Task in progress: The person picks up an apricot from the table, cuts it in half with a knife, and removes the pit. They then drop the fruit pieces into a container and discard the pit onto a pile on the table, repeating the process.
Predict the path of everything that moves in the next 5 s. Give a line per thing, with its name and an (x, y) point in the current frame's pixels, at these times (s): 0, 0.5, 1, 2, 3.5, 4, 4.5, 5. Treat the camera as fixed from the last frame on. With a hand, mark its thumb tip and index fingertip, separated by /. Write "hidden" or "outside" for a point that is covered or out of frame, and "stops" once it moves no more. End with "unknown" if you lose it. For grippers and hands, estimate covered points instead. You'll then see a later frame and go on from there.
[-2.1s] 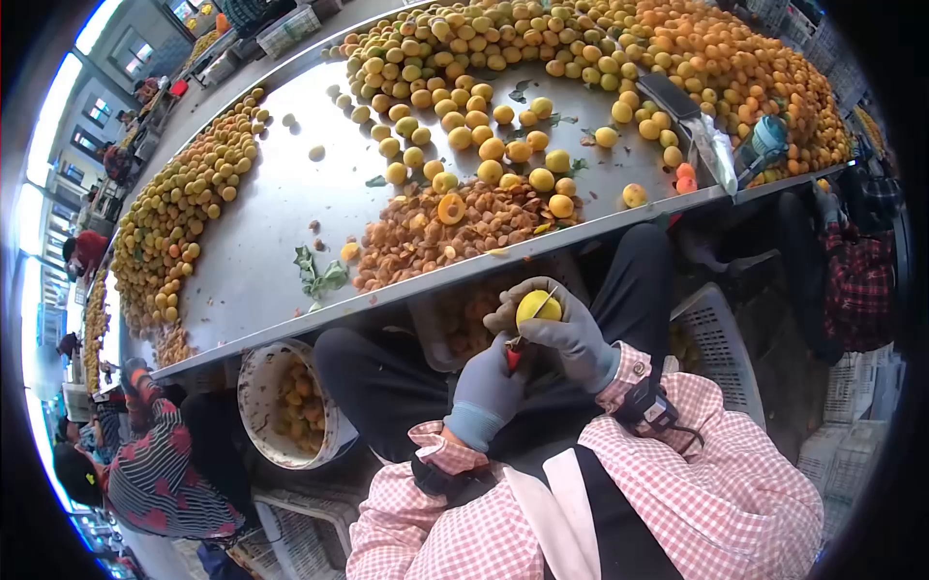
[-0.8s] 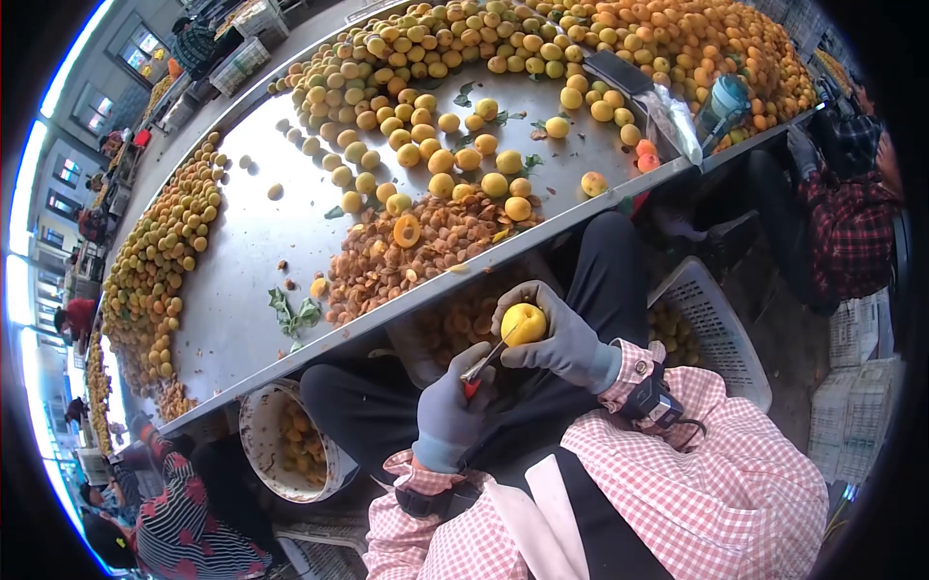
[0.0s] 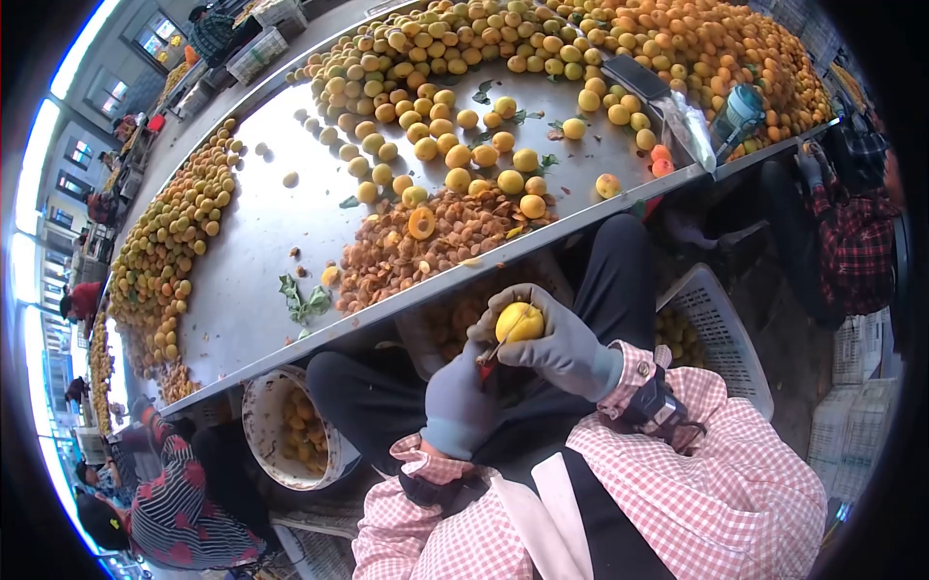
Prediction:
red-handled curved knife: (488, 360) (489, 345) (494, 339) (468, 335) (441, 256) stops
yellow apricot: (520, 325) (521, 314) (514, 308) (519, 321) (504, 312) (514, 313) (521, 332) (525, 344)
left hand: (505, 368)/(489, 341) (499, 361)/(495, 342) (510, 355)/(501, 336) (500, 340)/(478, 305) (522, 333)/(494, 270) (533, 335)/(498, 292) (546, 356)/(502, 309) (543, 347)/(508, 336)
right hand: (502, 359)/(497, 308) (533, 322)/(500, 293) (528, 317)/(496, 288) (521, 290)/(502, 303) (498, 278)/(481, 285) (509, 278)/(492, 282) (506, 278)/(501, 296) (530, 288)/(529, 313)

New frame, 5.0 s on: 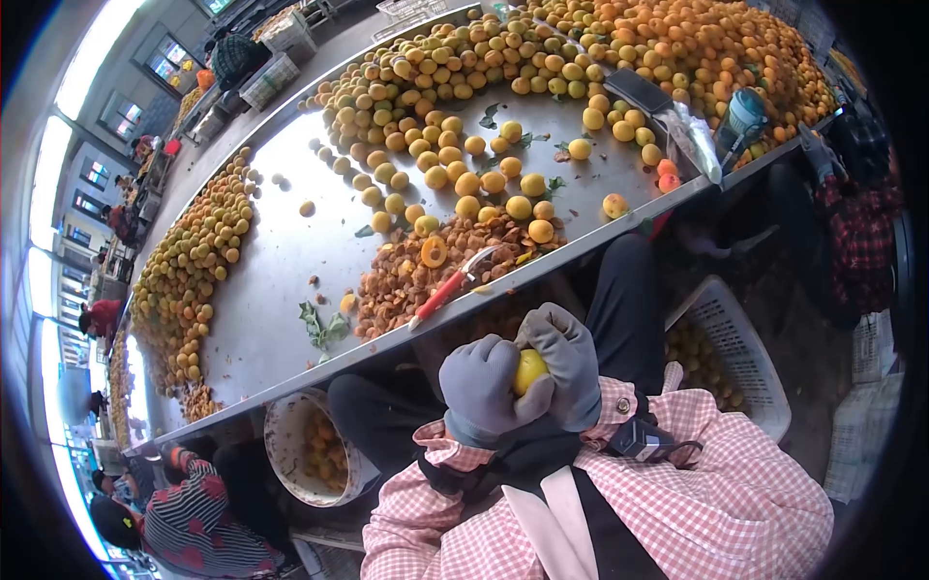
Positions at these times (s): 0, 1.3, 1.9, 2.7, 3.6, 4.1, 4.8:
red-handled curved knife: (451, 286) (451, 286) (451, 286) (453, 282) (418, 302) (417, 346) (410, 365)
yellow apricot: (527, 371) (521, 367) (533, 364) (529, 323) (497, 373) (506, 386) (509, 398)
left hand: (544, 374)/(511, 364) (535, 387)/(511, 333) (553, 370)/(518, 351) (447, 294)/(410, 268) (445, 305)/(445, 291) (425, 328)/(434, 299) (430, 350)/(439, 332)
right hand: (530, 319)/(530, 342) (527, 301)/(489, 305) (537, 311)/(529, 336) (535, 305)/(516, 304) (493, 345)/(468, 356) (492, 381)/(484, 370) (494, 407)/(495, 383)

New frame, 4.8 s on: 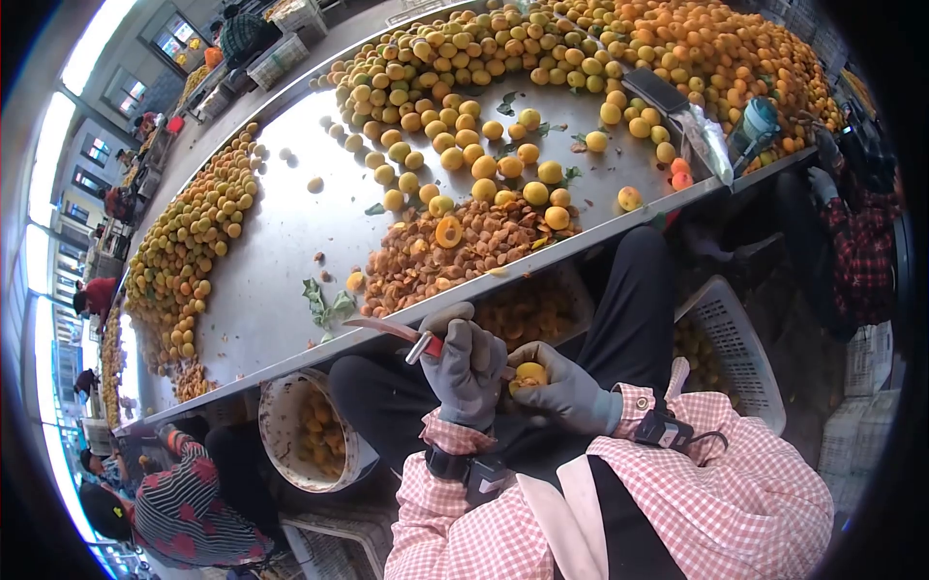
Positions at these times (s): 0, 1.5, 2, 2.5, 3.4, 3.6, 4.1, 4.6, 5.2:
red-handled curved knife: (427, 344) (446, 379) (492, 390) (498, 382) (466, 375) (513, 387) (471, 368) (506, 377) (452, 369)
yellow apricot: (528, 380) (530, 397) (538, 398) (533, 396) (523, 390) (522, 395) (520, 404) (524, 405) (530, 406)
left hand: (455, 325)/(466, 308) (470, 355)/(485, 345) (516, 370)/(520, 362) (525, 369)/(538, 363) (502, 361)/(520, 359) (552, 379)/(557, 376) (510, 355)/(523, 355) (542, 362)/(552, 361) (471, 345)/(489, 334)
right hand: (514, 389)/(513, 365) (513, 427)/(512, 379) (522, 426)/(510, 392) (521, 415)/(505, 391) (507, 418)/(497, 398) (519, 425)/(504, 421) (503, 420)/(488, 386) (502, 435)/(489, 414) (513, 409)/(501, 386)

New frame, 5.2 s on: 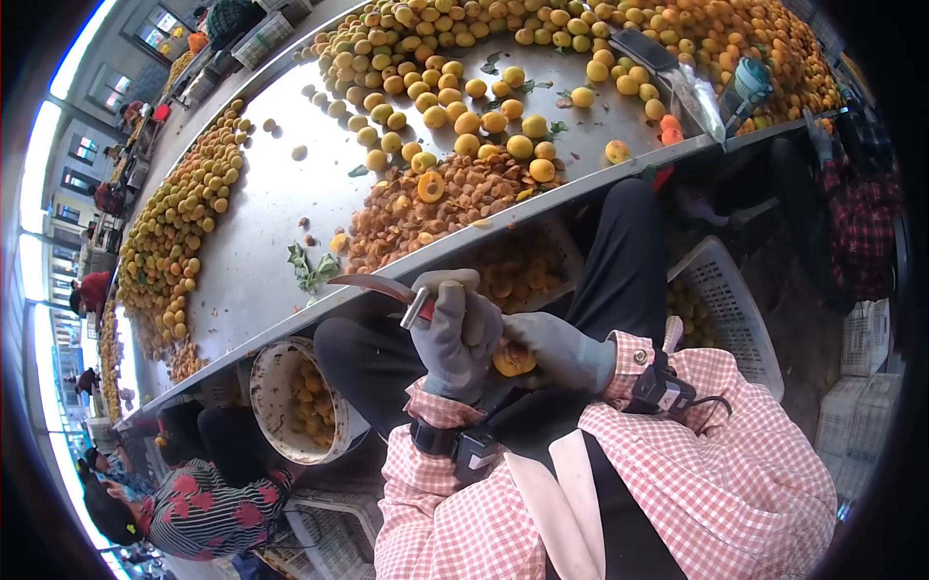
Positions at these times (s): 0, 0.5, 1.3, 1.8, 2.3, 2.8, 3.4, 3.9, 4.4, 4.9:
red-handled curved knife: (418, 303) (471, 302) (358, 284) (358, 310) (390, 310) (387, 293) (358, 312) (378, 304) (445, 288) (484, 311)
yellow apricot: (514, 357) (513, 362) (487, 314) (491, 323) (484, 334) (480, 318) hidden hidden hidden hidden
yellow-orange apricot: (582, 97) (582, 97) (582, 97) (582, 97) (582, 97) (582, 97) (582, 97) (582, 97) (576, 94) (528, 103)
left hand: (444, 285)/(464, 274) (512, 288)/(519, 285) (365, 264)/(388, 256) (376, 291)/(394, 278) (412, 292)/(428, 282) (405, 267)/(422, 262) (365, 293)/(383, 284) (391, 289)/(405, 288) (466, 284)/(471, 288) (502, 309)/(503, 303)
right hand: (496, 360)/(482, 335) (493, 332)/(483, 335) (498, 295)/(467, 297) (480, 343)/(476, 307) (477, 346)/(466, 325) (469, 328)/(464, 302) (501, 265)/(493, 280) (429, 184)/(431, 175) (574, 76)/(587, 66) (614, 70)/(625, 62)

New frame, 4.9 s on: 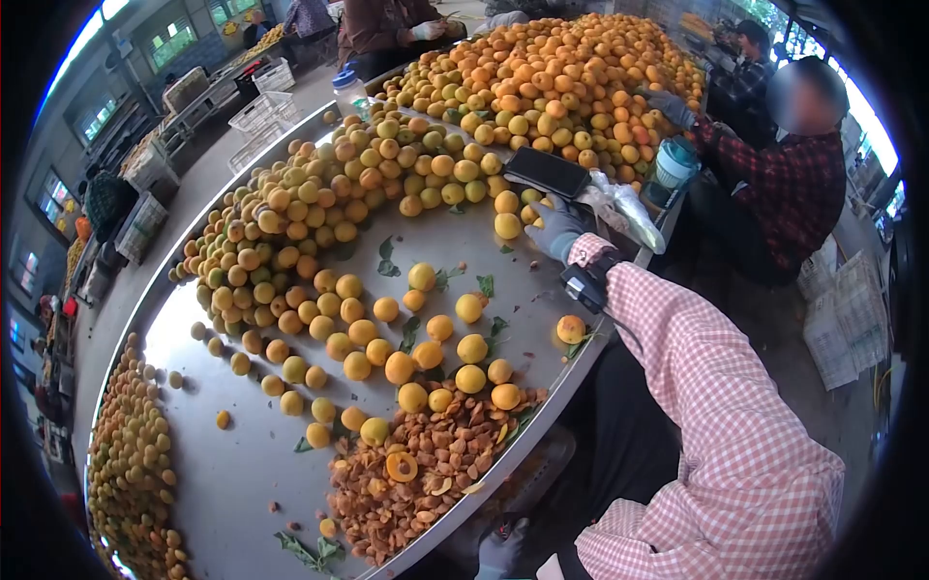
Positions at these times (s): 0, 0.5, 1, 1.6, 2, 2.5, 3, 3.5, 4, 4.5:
red-handled curved knife: (504, 529) (518, 529) (523, 529) (494, 537) (547, 549) (539, 553) (561, 579) outside (559, 565) (542, 564)
yellow apricot: hidden (518, 263) (520, 304) (558, 477) (572, 497) (590, 523) (585, 548) (593, 564) (583, 566) (574, 562)
yellow apricot: (507, 226) (472, 311) stops
left hand: (520, 522)/(515, 513) (531, 531)/(525, 527) (536, 523)/(529, 520) (512, 526)/(510, 521) (568, 558)/(551, 539) (553, 553)/(538, 548) outside/(577, 569) outside/(566, 574) (572, 572)/(556, 563) (565, 572)/(546, 548)
right hand: (529, 221)/(535, 202) (502, 221)/(512, 195) (537, 295)/(522, 275) (550, 494)/(528, 485) (553, 542)/(540, 537) (588, 552)/(563, 528) (588, 572)/(559, 553) outside/(574, 566) outside/(570, 571) outside/(562, 559)

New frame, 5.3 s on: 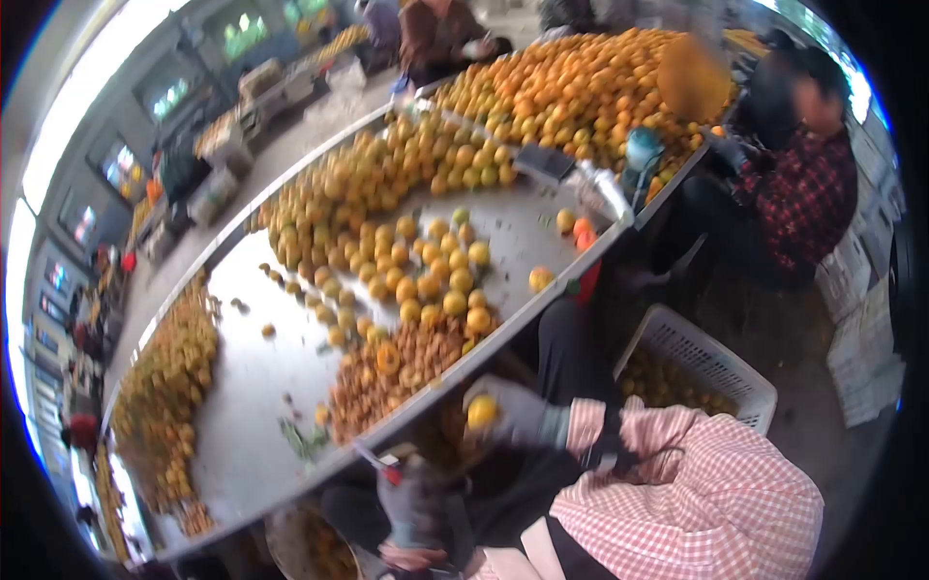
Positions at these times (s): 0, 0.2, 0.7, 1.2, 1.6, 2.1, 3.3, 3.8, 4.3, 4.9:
red-handled curved knife: (389, 470) (408, 475) (457, 495) (462, 506) (458, 491) (458, 474) (434, 473) (447, 478) (460, 479) (463, 475)
yellow apricot: (482, 413) (482, 407) (473, 459) (473, 468) (465, 460) (454, 449) (470, 429) (482, 435) (475, 448) (468, 451)
left hand: (414, 464)/(412, 462) (428, 476)/(404, 439) (462, 495)/(450, 472) (469, 505)/(453, 480) (460, 490)/(450, 468) (479, 480)/(464, 465) (460, 474)/(461, 465) (464, 474)/(452, 457) (472, 479)/(457, 460) (483, 472)/(460, 454)
right hand: (469, 439)/(468, 409) (479, 430)/(462, 397) (481, 486)/(456, 456) (481, 492)/(454, 467) (469, 486)/(447, 456) (451, 468)/(435, 437) (466, 428)/(452, 416) (472, 472)/(469, 419) (467, 478)/(453, 435) (461, 476)/(451, 440)

